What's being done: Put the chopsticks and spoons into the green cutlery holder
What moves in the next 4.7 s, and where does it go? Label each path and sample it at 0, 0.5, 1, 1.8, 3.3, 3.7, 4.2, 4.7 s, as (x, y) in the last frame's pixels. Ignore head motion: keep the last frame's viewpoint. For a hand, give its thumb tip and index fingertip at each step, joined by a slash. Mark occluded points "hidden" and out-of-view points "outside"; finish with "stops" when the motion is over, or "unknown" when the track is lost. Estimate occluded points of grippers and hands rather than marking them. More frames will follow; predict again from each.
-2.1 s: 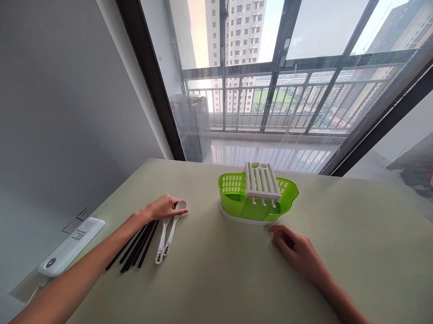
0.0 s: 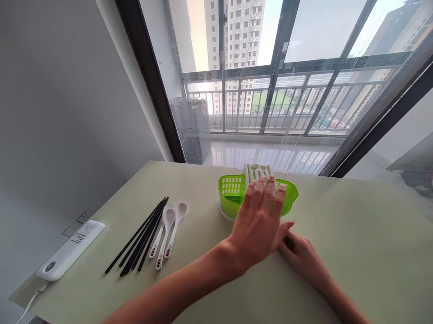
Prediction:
green cutlery holder: (252, 187) (218, 180) (181, 174) stops
left hand: (295, 224)/(286, 189) (221, 178)/(225, 167) (181, 175)/(182, 161) (266, 248)/(271, 232) (267, 248)/(271, 235) (267, 248)/(271, 235) (266, 248)/(271, 236) (231, 235)/(237, 225)
right hand: (276, 238)/(277, 245) (276, 237)/(270, 237) stops

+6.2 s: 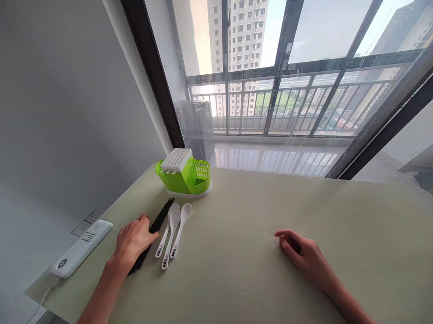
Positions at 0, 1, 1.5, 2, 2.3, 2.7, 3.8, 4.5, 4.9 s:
bunch of white spoons: (172, 234) (172, 234) (172, 234) (172, 234) (172, 234) (172, 234) (172, 234) (180, 224) (207, 223)
bundle of black chopsticks: (152, 232) (152, 232) (151, 226) (142, 223) (146, 238) (232, 243) (246, 265) stops
left hand: (152, 232)/(149, 226) (153, 232)/(151, 232) (149, 229)/(151, 229) (143, 227)/(146, 228) (162, 220)/(162, 230) (232, 260)/(231, 237) (221, 244)/(215, 231) (182, 231)/(175, 230) (204, 233)/(205, 232)

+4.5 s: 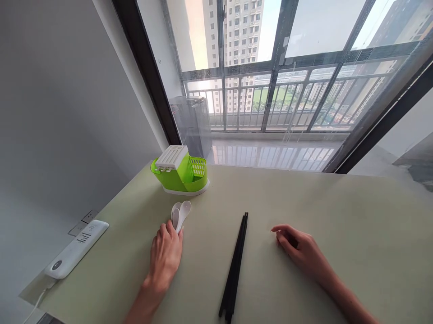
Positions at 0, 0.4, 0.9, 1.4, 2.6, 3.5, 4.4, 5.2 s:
green cutlery holder: (180, 172) (180, 172) (180, 172) (180, 172) (180, 172) (199, 171) (274, 186) (272, 186)
bunch of white spoons: (177, 222) (204, 220) (279, 241) (283, 240) (288, 271) (288, 272) (288, 272) (297, 272)
left hand: (178, 229)/(172, 229) (202, 231)/(202, 230) (272, 259)/(275, 245) (273, 264)/(278, 241) (294, 288)/(280, 262) (205, 170)/(202, 159) (280, 196)/(288, 177) (205, 195)/(208, 196)
right hand: (278, 235)/(273, 235) (278, 235)/(273, 235) (292, 226)/(278, 212) (283, 230)/(276, 216) (286, 235)/(275, 233) (287, 234)/(276, 232) (288, 234)/(276, 231) (295, 232)/(283, 232)

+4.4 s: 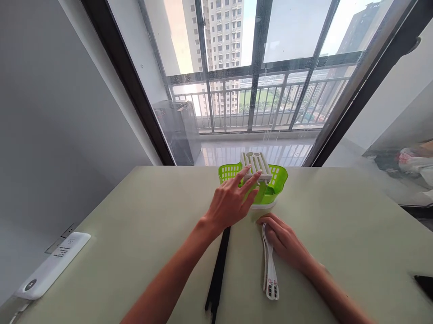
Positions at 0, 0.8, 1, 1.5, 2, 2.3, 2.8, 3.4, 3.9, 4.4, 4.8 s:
bunch of white spoons: (269, 262) (276, 262) (278, 263) (280, 260) (263, 261) stops
pair of black chopsticks: hidden hidden hidden hidden hidden hidden hidden hidden (228, 260) (216, 205) (209, 198)
left hand: (255, 192)/(261, 175) (191, 198)/(194, 199) (192, 199)/(195, 199) (192, 199)/(196, 199) (193, 200)/(197, 201) (194, 201)/(198, 202) (197, 203)/(200, 204) (197, 204)/(201, 205) (202, 207)/(205, 209) (206, 215)/(218, 221) (208, 223)/(213, 238)
right hand: (268, 227)/(257, 226) (274, 224)/(264, 226) (275, 223)/(266, 226) (284, 217)/(274, 217) (240, 245)/(247, 257) (224, 246)/(237, 262) (224, 245)/(235, 259) (227, 247)/(232, 255) (227, 251)/(231, 265) (210, 209)/(219, 221) (203, 202)/(210, 210)

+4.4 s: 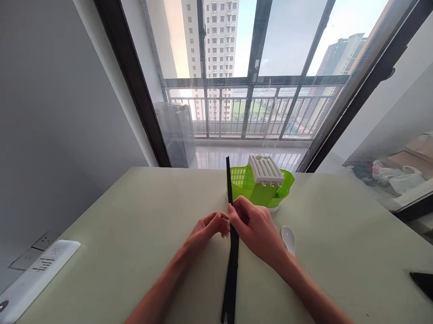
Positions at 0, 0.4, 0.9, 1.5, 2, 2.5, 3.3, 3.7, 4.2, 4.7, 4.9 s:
pair of black chopsticks: (231, 205) (221, 199) (233, 197) (230, 202) (235, 202) (252, 150) (245, 165) stops
left hand: (221, 216)/(230, 223) (224, 224)/(226, 241) (229, 220)/(230, 218) (229, 220)/(229, 219) (230, 223)/(230, 221) (223, 213)/(222, 213) unknown
right hand: (229, 209)/(238, 221) (220, 201)/(227, 210) (232, 188)/(237, 198) (229, 192)/(232, 200) (238, 184)/(239, 191) (265, 120)/(267, 132) (245, 149)/(248, 153) (244, 153)/(249, 159) (273, 152)/(274, 153) (240, 261)/(237, 260) (238, 264)/(241, 269)

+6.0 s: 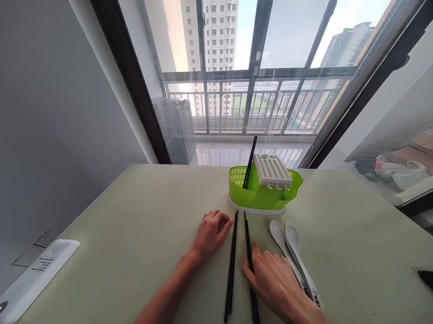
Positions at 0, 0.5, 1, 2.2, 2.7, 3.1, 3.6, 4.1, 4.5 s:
pair of black chopsticks: (251, 265) (256, 265) (257, 258) (261, 223) (260, 226) (285, 165) (247, 160) (246, 164) (246, 160)
left hand: (233, 221)/(231, 225) (233, 221)/(231, 225) (233, 221)/(231, 225) (255, 247)/(256, 243) (254, 248)/(255, 244) (228, 217)/(228, 207) (217, 209)/(219, 209) (220, 210)/(223, 215) (222, 211)/(225, 220)
right hand: (252, 258)/(253, 262) (257, 261)/(256, 257) (259, 258)/(257, 259) (254, 240)/(253, 246) (265, 216)/(268, 221) (310, 130)/(314, 148) (249, 136)/(255, 146) (245, 142)/(248, 150) (257, 141)/(260, 143)

